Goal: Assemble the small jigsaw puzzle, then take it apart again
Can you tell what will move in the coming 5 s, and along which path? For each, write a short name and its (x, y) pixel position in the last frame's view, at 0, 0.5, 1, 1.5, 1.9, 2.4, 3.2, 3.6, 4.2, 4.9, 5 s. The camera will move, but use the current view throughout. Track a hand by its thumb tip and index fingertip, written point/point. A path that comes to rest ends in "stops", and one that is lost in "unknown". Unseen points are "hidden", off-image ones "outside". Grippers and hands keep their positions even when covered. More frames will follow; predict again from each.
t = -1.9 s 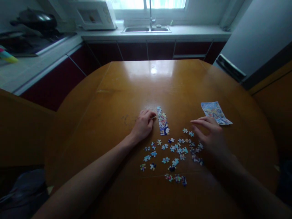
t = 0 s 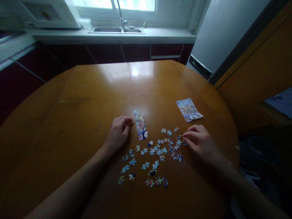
light blue jigsaw piece: (179, 143) (179, 143) (177, 144) (179, 146) (169, 124) (168, 123) (166, 121) stops
blue and white jigsaw piece: (144, 151) (144, 151) (144, 151) (144, 151) (144, 151) (144, 151) (144, 151) (144, 153) (149, 136) (146, 137) (146, 137)
left hand: (128, 124)/(133, 123) (128, 124)/(132, 123) (129, 124)/(133, 123) (128, 124)/(133, 123) (129, 124)/(133, 124) (129, 125)/(134, 124) (129, 125)/(133, 124) (129, 125)/(133, 124) (147, 139)/(147, 133) (145, 139)/(145, 135) (145, 139)/(145, 135)
right hand: (185, 138)/(183, 139) (183, 142)/(182, 145) (181, 143)/(176, 144) (182, 145)/(181, 147) (170, 122)/(172, 124) (162, 127)/(160, 128) (153, 142)/(152, 145) (147, 152)/(147, 153) (151, 135)/(150, 137) (151, 138)/(149, 138) (151, 138)/(149, 138)

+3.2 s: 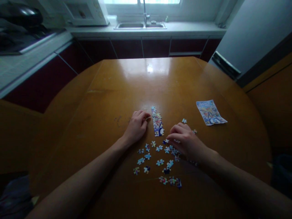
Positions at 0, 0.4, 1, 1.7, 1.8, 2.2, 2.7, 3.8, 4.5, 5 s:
blue and white jigsaw piece: (159, 148) (159, 148) (167, 133) (164, 133) (164, 134) (164, 133) (165, 135) (188, 118) (191, 121) (191, 121)
left hand: (146, 119)/(151, 119) (146, 119)/(151, 119) (164, 136)/(165, 130) (162, 135)/(163, 132) (162, 135)/(163, 132) (162, 135)/(163, 132) (163, 137)/(163, 133) (156, 126)/(162, 127) (155, 123)/(160, 124) (155, 123)/(159, 125)
right hand: (169, 140)/(168, 142) (162, 148)/(162, 149) (169, 132)/(167, 134) (169, 136)/(167, 135) (169, 136)/(167, 135) (167, 136)/(167, 133) (167, 136)/(166, 134) (190, 116)/(186, 115) (193, 116)/(188, 117) (195, 114)/(190, 114)

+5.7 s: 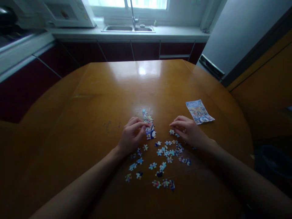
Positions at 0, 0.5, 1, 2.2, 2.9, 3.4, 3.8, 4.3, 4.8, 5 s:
pale turquoise jigsaw piece: (153, 165) (153, 165) (153, 165) (153, 165) (152, 167) (159, 136) (150, 113) (149, 114) stops
left hand: (145, 126)/(150, 128) (145, 125)/(150, 127) (146, 125)/(150, 128) (146, 125)/(150, 128) (146, 125)/(150, 128) (142, 123)/(145, 122) (143, 125)/(147, 119) stops
right hand: (174, 129)/(170, 129) (173, 131)/(170, 132) (164, 140)/(163, 143) (171, 153)/(171, 153) (155, 165)/(158, 169) (162, 135)/(163, 137) (152, 113)/(151, 114) (150, 114)/(149, 116) stops

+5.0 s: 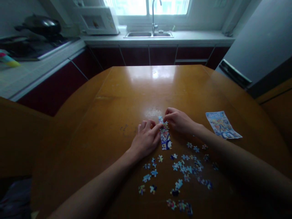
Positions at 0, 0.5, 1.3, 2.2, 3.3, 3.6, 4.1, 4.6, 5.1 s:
sky blue oblong jigsaw piece: (178, 184) (178, 184) (178, 184) (178, 184) (178, 184) (178, 184) (178, 184) (179, 184) (174, 177)
left hand: (160, 132)/(163, 125) (157, 129)/(160, 123) (154, 128)/(158, 127) stops
right hand: (168, 120)/(164, 124) (170, 119)/(164, 124) (205, 133)/(198, 133) (212, 133)/(204, 133) (203, 138)/(197, 137) (194, 145)/(188, 140) (194, 143)/(190, 141) (182, 187)/(180, 186) (176, 181)/(180, 180)

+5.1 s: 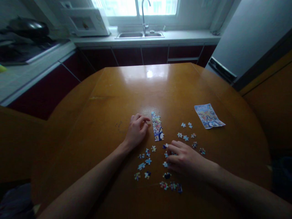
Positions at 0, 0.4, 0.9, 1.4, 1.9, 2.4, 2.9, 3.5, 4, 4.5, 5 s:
light blue jigsaw piece: (167, 155) (167, 155) (167, 155) (167, 155) (167, 155) (167, 155) (167, 156) (172, 138) (175, 134) (174, 128) (158, 116)
left hand: (146, 122)/(150, 122) (146, 122)/(150, 122) (146, 122)/(150, 122) (146, 122)/(150, 122) (146, 122)/(150, 122) (146, 122)/(150, 122) (146, 122)/(150, 122) (146, 123)/(150, 122) (146, 122)/(150, 123) (143, 118)/(147, 118) (152, 118)/(155, 118)
right hand: (167, 167)/(171, 166) (182, 135)/(180, 136) (186, 131)/(184, 131) (176, 151)/(177, 156) (176, 155)/(177, 160) (177, 155)/(178, 160) (169, 154)/(167, 156) (174, 138)/(171, 137) (175, 136)/(175, 134) (176, 130)/(175, 127) (159, 114)/(156, 115)

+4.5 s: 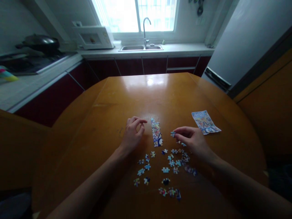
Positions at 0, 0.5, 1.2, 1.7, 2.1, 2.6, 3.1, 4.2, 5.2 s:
light blue jigsaw piece: (173, 134) (157, 122) (156, 121) (156, 121) (155, 121) (155, 121) (166, 117) (168, 140) (172, 140)
left hand: (143, 124)/(148, 124) (152, 124)/(155, 124) (152, 125)/(155, 123) (150, 123)/(153, 122) (151, 124)/(154, 123) (150, 125)/(154, 123) (149, 125)/(154, 122) (148, 123)/(152, 120) (148, 122)/(151, 120)
right hand: (174, 136)/(173, 133) (158, 120)/(156, 121) (159, 119)/(157, 121) (158, 120)/(157, 121) (157, 121)/(156, 121) (157, 120)/(158, 120) (164, 117)/(167, 117) (167, 142)/(165, 144) (188, 133)/(187, 133)

